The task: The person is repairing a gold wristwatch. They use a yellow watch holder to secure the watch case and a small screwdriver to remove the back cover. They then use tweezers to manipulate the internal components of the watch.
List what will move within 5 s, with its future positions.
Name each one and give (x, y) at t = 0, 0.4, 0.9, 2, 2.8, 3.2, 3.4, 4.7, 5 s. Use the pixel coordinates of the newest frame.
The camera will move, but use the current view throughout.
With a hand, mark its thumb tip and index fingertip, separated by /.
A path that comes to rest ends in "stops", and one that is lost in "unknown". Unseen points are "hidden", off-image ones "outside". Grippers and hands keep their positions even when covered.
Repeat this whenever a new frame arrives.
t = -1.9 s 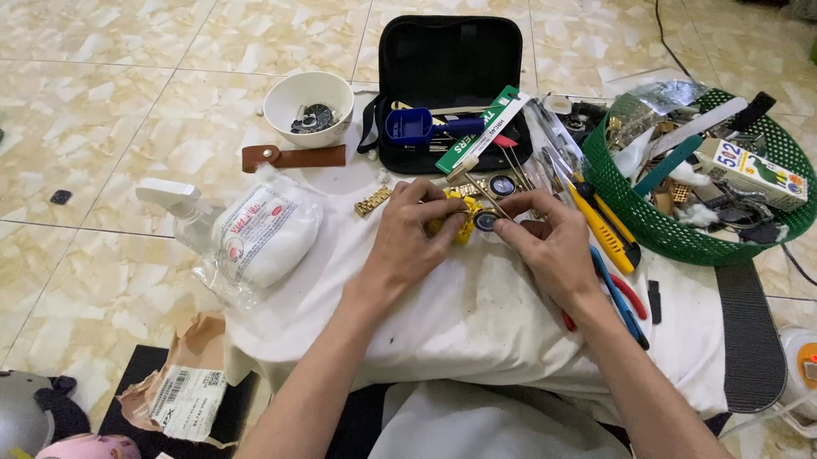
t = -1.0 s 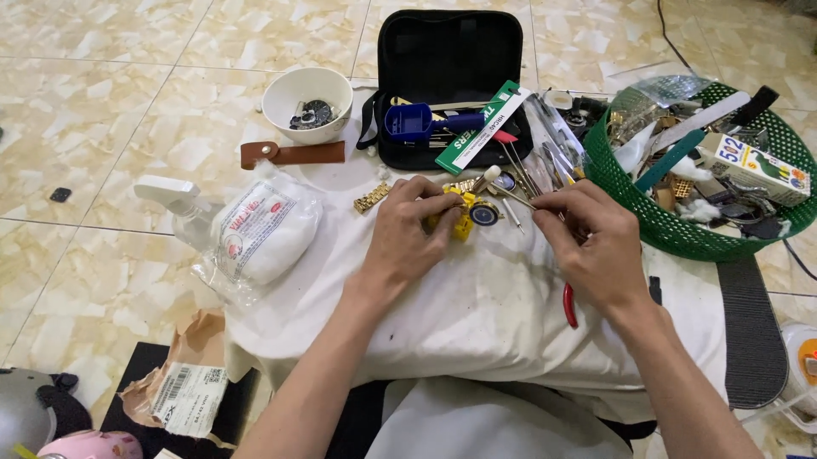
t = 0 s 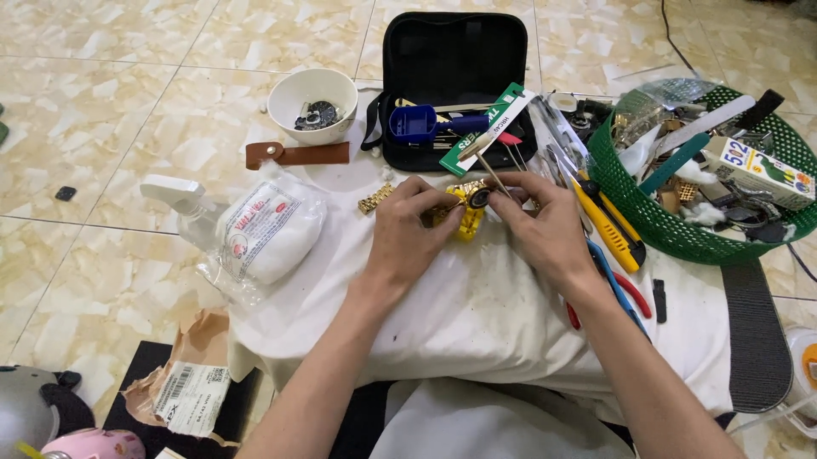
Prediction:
gold wristwatch with dark dial: (477, 199) (479, 201) (478, 202) (481, 183) (477, 191) (476, 191) (476, 191) (479, 212) (478, 218)
yellow plastic watch holder: (467, 218) (467, 220) (468, 221) (467, 222) (467, 222) (467, 222) (455, 218) stops
small watchmaker's hammer: (499, 182) (509, 202) (514, 207) (502, 164) (493, 177) (492, 181) (491, 181) (491, 200) (497, 195)
left hand: (462, 211)/(458, 203) (461, 215)/(457, 209) (464, 212)/(457, 207) (464, 198)/(469, 182) (461, 217)/(466, 199) (463, 216)/(457, 195) (485, 221)/(446, 196) (458, 208)/(460, 205) (456, 211)/(460, 208)
right hand: (491, 197)/(488, 178) (516, 206)/(508, 194) (527, 204)/(507, 200) (493, 185)/(486, 163) (492, 196)/(477, 177) (493, 200)/(480, 178) (492, 203)/(480, 178) (492, 222)/(486, 201) (505, 208)/(501, 193)

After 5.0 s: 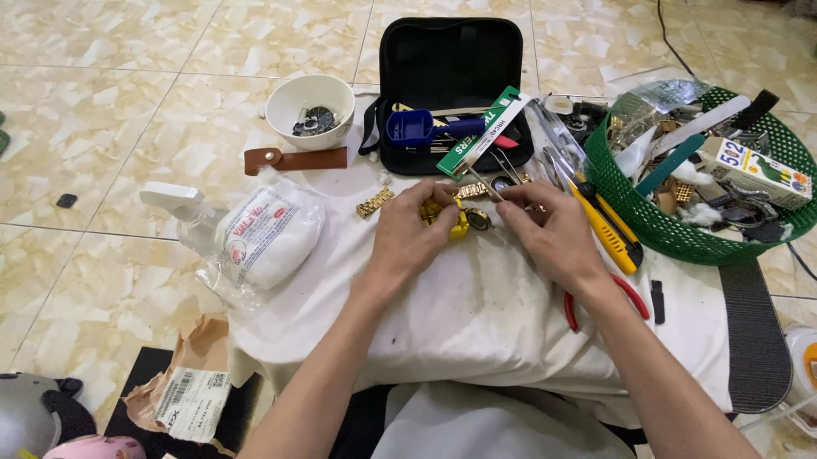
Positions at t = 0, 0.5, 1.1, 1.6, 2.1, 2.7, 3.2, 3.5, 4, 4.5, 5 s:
gold wristwatch with dark dial: (476, 219) (475, 220) (475, 221) (476, 220) (475, 221) (474, 221) (474, 221) (474, 220) (476, 222) (480, 200) (453, 186)
yellow plastic watch holder: (451, 218) (450, 218) (449, 217) (450, 218) (450, 218) (450, 218) (450, 218) (450, 217) (450, 220) (446, 222) (483, 221)
small watchmaker's hammer: (495, 196) (509, 202) (510, 203) (512, 200) (515, 196) (509, 206) (512, 202) (513, 200) (500, 178) (495, 191) (543, 212)
left hand: (454, 213)/(459, 210) (453, 210)/(459, 208) (454, 212)/(459, 210) (453, 211)/(458, 210) (451, 212)/(458, 210) (451, 213)/(458, 212) (451, 213)/(456, 211) (452, 212)/(457, 209) (455, 211)/(457, 205) (455, 198)/(454, 199) (448, 190)/(443, 186)
right hand: (503, 210)/(499, 194) (524, 207)/(512, 200) (525, 200)/(510, 195) (524, 201)/(512, 198) (527, 198)/(513, 196) (520, 206)/(510, 202) (528, 205)/(515, 201) (532, 202)/(517, 198) (524, 192)/(505, 181) (489, 210)/(488, 197) (446, 221)/(461, 180)

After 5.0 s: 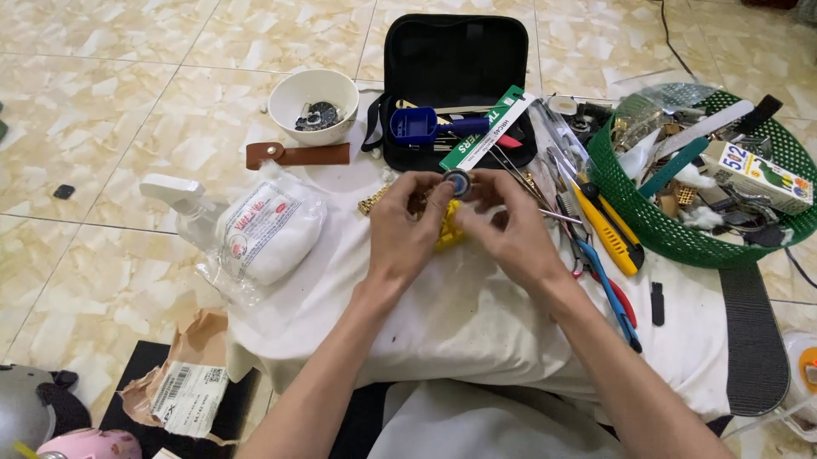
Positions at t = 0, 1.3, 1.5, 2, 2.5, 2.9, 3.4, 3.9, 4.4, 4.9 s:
gold wristwatch with dark dial: (456, 184) (468, 183) (468, 185) (464, 185) (371, 170) (360, 172) (383, 177) (417, 190) stops
gold watch band piece: (370, 203) (370, 203) (370, 203) (370, 203) (387, 196) (400, 190) (416, 183) (449, 161) (442, 158) (435, 163)
left hand: (451, 188)/(446, 184) (463, 198)/(461, 191) (466, 202)/(464, 196) (461, 199)/(461, 194) (361, 166)/(365, 163) (351, 170)/(356, 163) (376, 177)/(376, 170) (417, 185)/(416, 178) (421, 187)/(418, 180) (428, 187)/(419, 177)
right hand: (448, 219)/(464, 179) (467, 176)/(459, 177) (474, 173)/(466, 168) (471, 176)/(460, 168) (414, 209)/(395, 197) (383, 217)/(380, 210) (418, 161)/(431, 146) (441, 169)/(463, 148) (432, 169)/(452, 143) (430, 172)/(447, 146)

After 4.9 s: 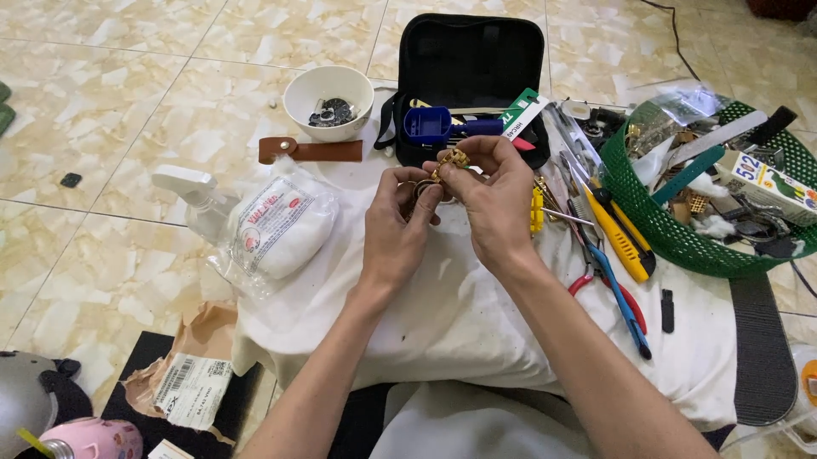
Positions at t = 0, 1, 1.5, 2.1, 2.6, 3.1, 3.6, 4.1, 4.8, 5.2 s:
gold wristwatch with dark dial: (430, 189) (432, 194) (424, 194) (412, 189) (410, 190) (408, 190) (410, 191) stops
gold watch band piece: (449, 161) (449, 161) (441, 162) (427, 173) (413, 180) (411, 181) (413, 182) stops
left hand: (440, 185)/(431, 175) (429, 178)/(434, 177) (420, 177)/(431, 183) (400, 179)/(411, 185) (395, 180)/(405, 184) (393, 179)/(404, 185) (396, 180)/(407, 186) (402, 181)/(411, 189) stops
right hand: (442, 170)/(460, 144) (453, 166)/(468, 145) (444, 168)/(459, 147) (448, 177)/(449, 150) (427, 194)/(423, 192) (427, 197)/(433, 186) (428, 198)/(435, 187) (426, 198)/(433, 187) (440, 204)/(429, 184) (436, 182)/(426, 179)

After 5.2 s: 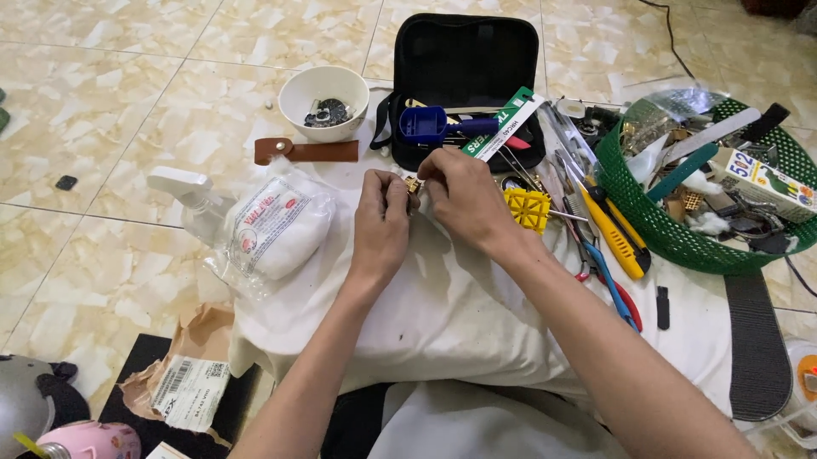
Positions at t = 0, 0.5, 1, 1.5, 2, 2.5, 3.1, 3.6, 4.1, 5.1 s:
gold wristwatch with dark dial: (412, 193) (410, 192) (405, 192) (413, 187) (494, 183) (488, 195) (473, 209) (472, 211) (471, 211) (462, 211)
yellow plastic watch holder: (526, 209) (526, 209) (526, 209) (526, 209) (526, 209) (528, 190) (522, 194) (518, 193) (517, 193) (511, 193)
left hand: (400, 183)/(407, 190) (397, 182)/(406, 189) (393, 179)/(401, 187) (401, 178)/(409, 184) (487, 175)/(486, 176) (492, 209)/(480, 203) (487, 219)/(477, 206) (487, 223)/(477, 206) (489, 223)/(477, 204) (484, 224)/(471, 211)
right hand: (433, 181)/(422, 179) (442, 198)/(431, 190) (442, 193)/(428, 186) (444, 175)/(436, 171) (528, 176)/(521, 158) (498, 199)/(495, 174) (501, 206)/(489, 185) (500, 202)/(486, 185) (501, 204)/(484, 188) (491, 204)/(478, 193)

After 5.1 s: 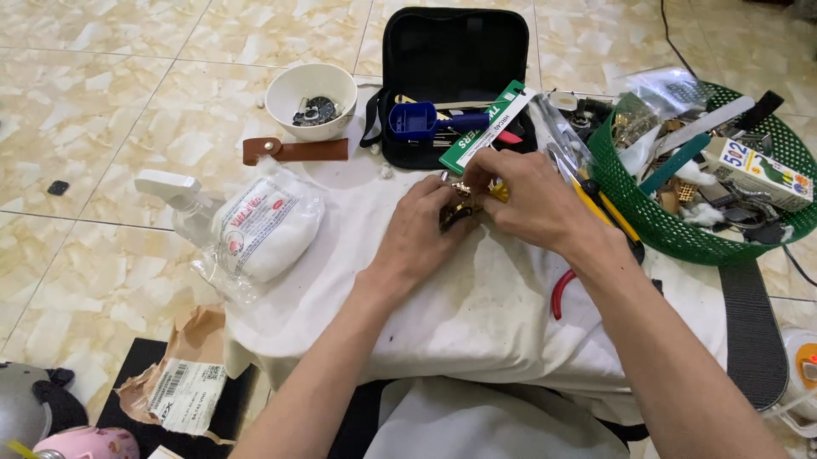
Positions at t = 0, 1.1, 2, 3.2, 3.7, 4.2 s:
gold wristwatch with dark dial: (453, 210) (452, 196) (453, 193) (452, 193) (452, 194) (446, 195)
left hand: (475, 223)/(462, 210) (469, 198)/(460, 198) (459, 187)/(457, 197) (461, 187)/(460, 196) (460, 196)/(458, 203) (464, 198)/(454, 194)
right hand: (482, 203)/(468, 192) (478, 205)/(468, 180) (481, 205)/(469, 175) (474, 206)/(464, 181) (476, 211)/(469, 185) (478, 211)/(477, 187)

